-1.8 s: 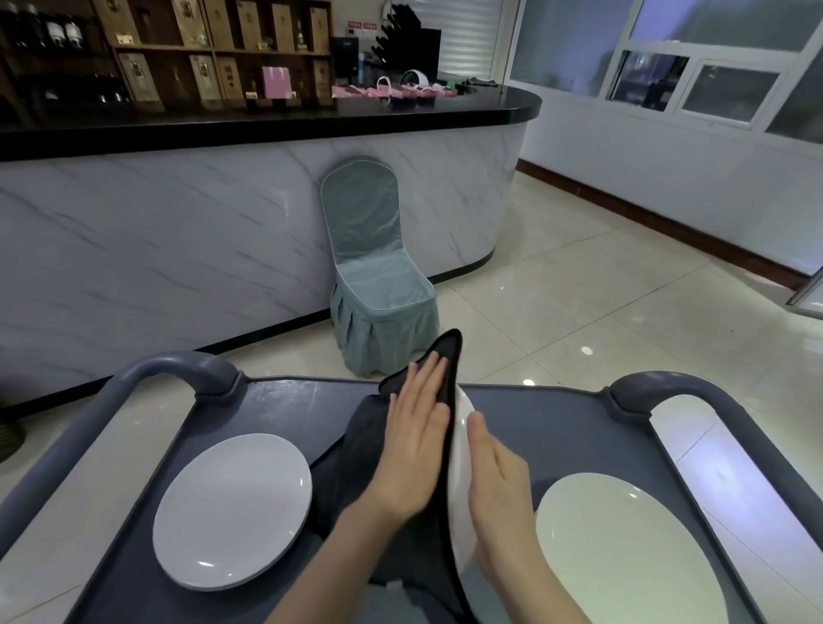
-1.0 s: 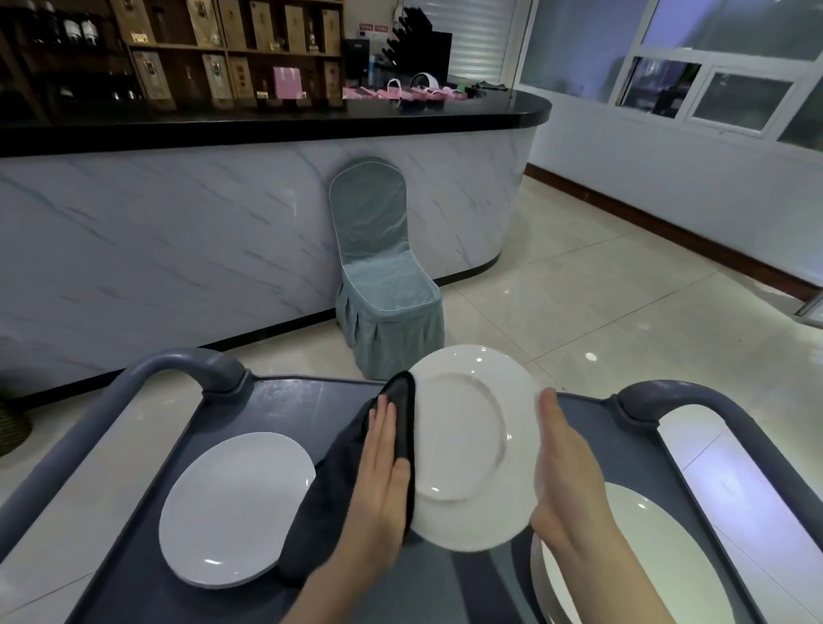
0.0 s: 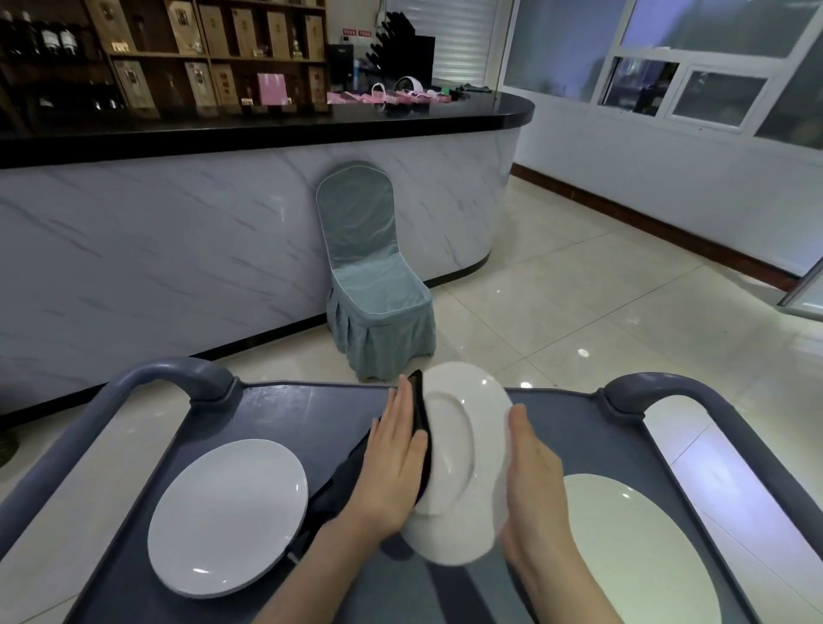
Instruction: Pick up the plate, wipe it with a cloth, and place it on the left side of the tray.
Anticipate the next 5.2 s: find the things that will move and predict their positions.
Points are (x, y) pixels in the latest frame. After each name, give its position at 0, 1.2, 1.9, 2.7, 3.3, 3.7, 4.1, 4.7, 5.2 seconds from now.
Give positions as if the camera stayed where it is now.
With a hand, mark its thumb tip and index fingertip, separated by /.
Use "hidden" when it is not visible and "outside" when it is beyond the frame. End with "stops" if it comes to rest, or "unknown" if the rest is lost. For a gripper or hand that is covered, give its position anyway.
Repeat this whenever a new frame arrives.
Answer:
white round plate: (450, 463) (471, 442) (408, 437) (251, 515) (245, 513) (241, 514) (226, 513) stops
white round plate: (630, 557) (630, 557) (630, 557) (630, 557) (630, 557) (630, 557) (630, 557) (581, 573) (570, 567)
purple and dark gray cloth: (366, 470) (368, 494) (372, 517) stops
left hand: (419, 426)/(410, 380) (451, 477)/(448, 422) (356, 432)/(372, 423) (178, 527)/(168, 498) (161, 534)/(163, 499) (166, 530)/(152, 500) (329, 502)/(338, 490) (540, 573)/(534, 515) (538, 555)/(540, 515)
right hand: (508, 404)/(483, 437) (529, 391)/(493, 425) (411, 446)/(383, 457) (318, 500)/(302, 482) (302, 499)/(289, 480) (298, 495)/(287, 472) (406, 488)/(398, 474) (662, 581)/(671, 523) (676, 597)/(683, 552)

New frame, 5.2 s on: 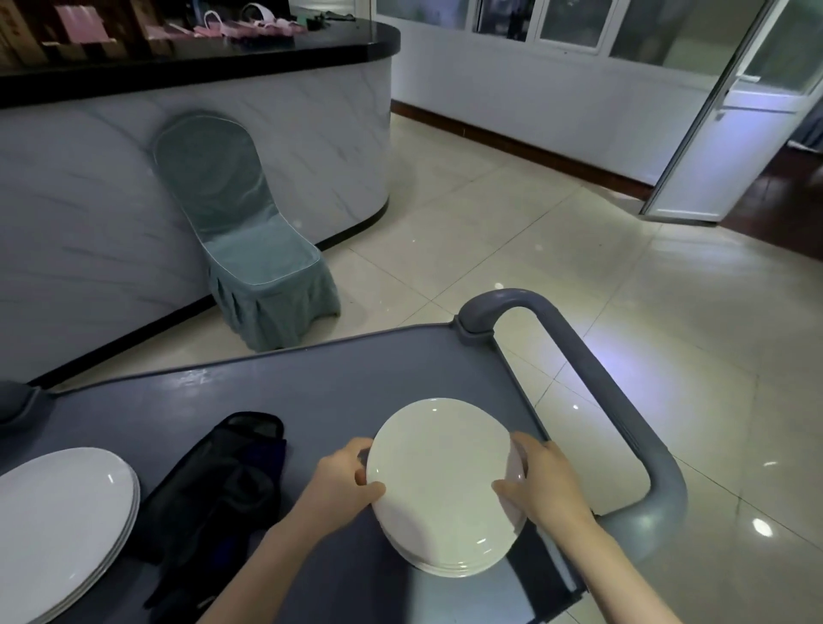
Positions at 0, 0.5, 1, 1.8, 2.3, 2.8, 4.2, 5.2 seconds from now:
white round plate: (446, 481) (392, 450) (363, 467) (323, 465) (314, 444) (327, 420) (283, 488) (301, 475)
purple and dark gray cloth: (212, 508) (212, 508) (218, 508) (198, 439) (233, 455) (223, 459) (206, 415) (185, 443)
left hand: (375, 486)/(381, 448) (292, 471)/(295, 431) (171, 462)/(174, 446) (232, 400)/(233, 400) (271, 481)/(296, 431) (278, 503)/(293, 442) (238, 397)/(238, 356) (211, 411)/(191, 426)
right hand: (495, 486)/(505, 446) (411, 423)/(415, 402) (355, 416)/(349, 422) (319, 393)/(308, 427) (326, 387)/(304, 408) (337, 375)/(309, 400) (265, 400)/(257, 442) (238, 387)/(229, 420)

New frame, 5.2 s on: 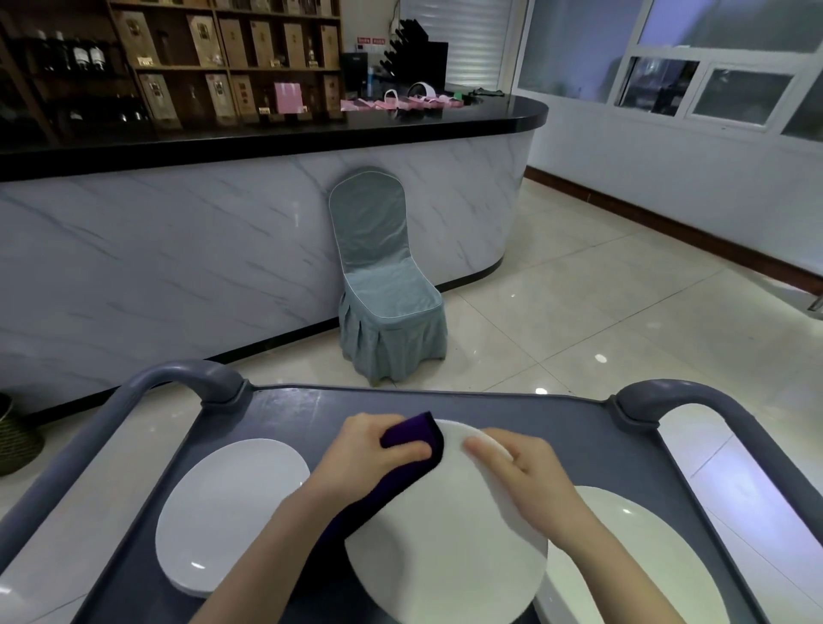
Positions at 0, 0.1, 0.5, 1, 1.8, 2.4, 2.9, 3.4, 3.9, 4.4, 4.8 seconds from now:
white round plate: (446, 525) (451, 495) (448, 548) (436, 457) (440, 541) (449, 530) (436, 476) (446, 490) (436, 497) (428, 451) (415, 515)
purple and dark gray cloth: (392, 470) (373, 477) (381, 495) (358, 484) (392, 482) (387, 481) (359, 478) (366, 492) (358, 494) (353, 473) (355, 473)
left hand: (426, 448)/(409, 457) (398, 431)/(392, 451) (431, 473)/(412, 481) (365, 419)/(373, 437) (427, 456)/(406, 466) (419, 454)/(402, 471) (377, 418)/(379, 435) (379, 444)/(380, 464) (374, 439)/(375, 461) (348, 412)/(359, 437) (383, 431)/(369, 457)
right hand: (466, 435)/(464, 466) (499, 419)/(482, 433) (445, 451)/(464, 485) (493, 420)/(486, 414) (442, 441)/(477, 469) (447, 430)/(486, 462) (472, 408)/(466, 413) (496, 415)/(484, 440) (486, 421)/(478, 453) (493, 401)/(474, 413) (431, 431)/(438, 445)

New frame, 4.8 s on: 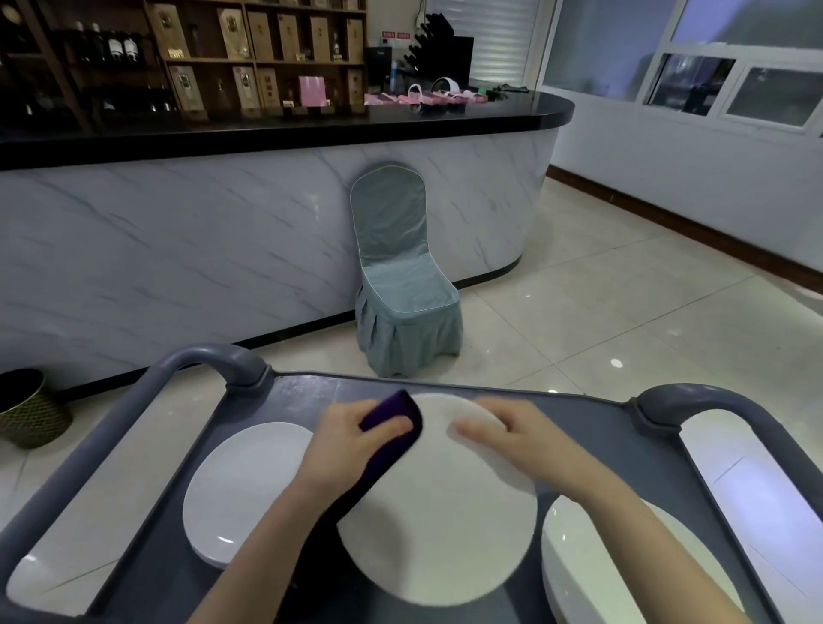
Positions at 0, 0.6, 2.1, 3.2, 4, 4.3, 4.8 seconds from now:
white round plate: (437, 501) (434, 458) (424, 443) (435, 472) (467, 407) (460, 415) (452, 424)
purple and dark gray cloth: (379, 457) (355, 472) (395, 457) (386, 439) (365, 480) (358, 487) (385, 476)
left hand: (407, 418)/(393, 442) (370, 402)/(375, 421) (386, 377)/(402, 395) (421, 397)/(418, 352) (432, 497)/(405, 433) (414, 478)/(388, 428) (459, 438)/(446, 385)
right hand: (455, 419)/(461, 434) (478, 403)/(471, 411) (425, 469)/(408, 430) (475, 426)/(450, 412) (533, 379)/(496, 373) (517, 387)/(487, 377) (476, 411)/(449, 399)

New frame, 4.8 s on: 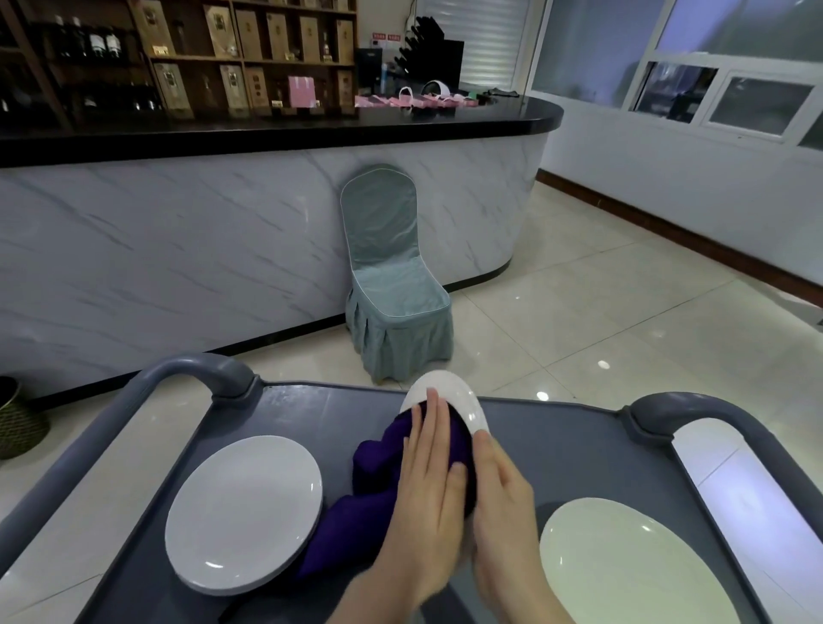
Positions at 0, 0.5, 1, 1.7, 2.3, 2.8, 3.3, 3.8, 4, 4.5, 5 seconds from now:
white round plate: (450, 444) (453, 493) (467, 476) (479, 460) (362, 470) (280, 504) (261, 516) (259, 511) (243, 506) stops
white round plate: (637, 571) (637, 571) (637, 571) (637, 571) (637, 571) (637, 571) (637, 571) (637, 571) (637, 571) (600, 611) (569, 596)
purple and dark gray cloth: (379, 495) (360, 498) (370, 500) (366, 516) (369, 549) stops
left hand: (457, 457)/(442, 402) (418, 454)/(408, 407) (439, 472)/(427, 417) (428, 499)/(429, 465) (301, 465)/(296, 437) (200, 512)/(190, 476) (165, 540)/(170, 499) (182, 526)/(166, 488) (266, 509)/(270, 478) (554, 561)/(547, 518) (578, 592)/(565, 524)
right hand: (474, 430)/(447, 417) (501, 437)/(463, 454) (511, 429)/(481, 432) (516, 424)/(492, 439) (355, 488)/(354, 450) (335, 494)/(320, 471) (312, 489)/(299, 470) (322, 482)/(326, 458) (379, 481)/(377, 462) (681, 592)/(677, 545) outside

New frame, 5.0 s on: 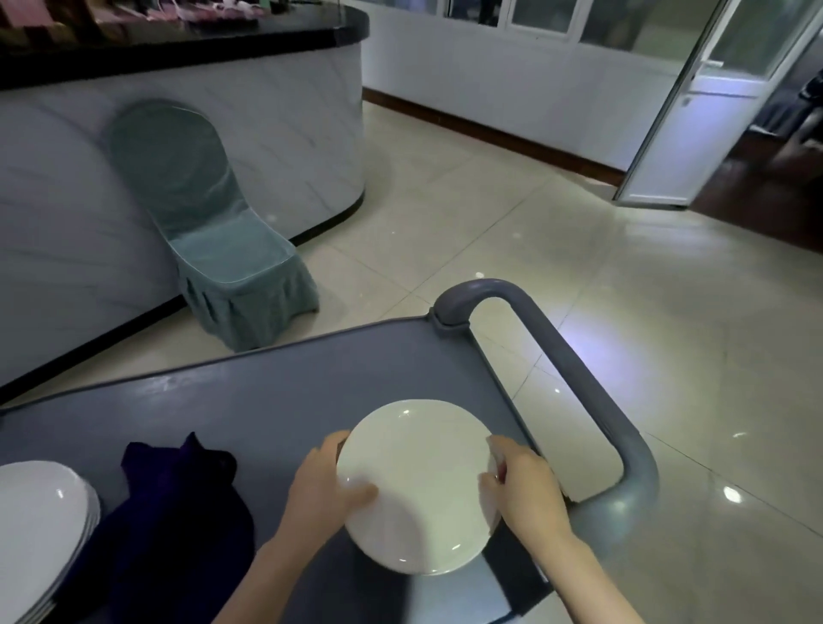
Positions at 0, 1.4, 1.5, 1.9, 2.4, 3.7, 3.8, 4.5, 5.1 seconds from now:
white round plate: (419, 484) (344, 480) (343, 478) (319, 468) (318, 469) (313, 437) (294, 445) (305, 460) (338, 479)
purple and dark gray cloth: (167, 540) (172, 540) (160, 536) (181, 472) (218, 493) (182, 511) (163, 509) (200, 487) (185, 516)
left hand: (371, 490)/(359, 435) (131, 522)/(114, 513) (122, 485)/(107, 486) (234, 514)/(256, 464) (248, 551)/(274, 494) (245, 524)/(261, 448) (245, 484)/(248, 414) (207, 473)/(186, 422) (194, 431)/(200, 401)
right hand: (492, 479)/(491, 467) (323, 443)/(315, 450) (325, 438)/(313, 450) (307, 422)/(290, 448) (311, 427)/(287, 451) (301, 391)/(285, 434) (275, 408)/(251, 432) (290, 403)/(270, 438) (232, 424)/(199, 429)

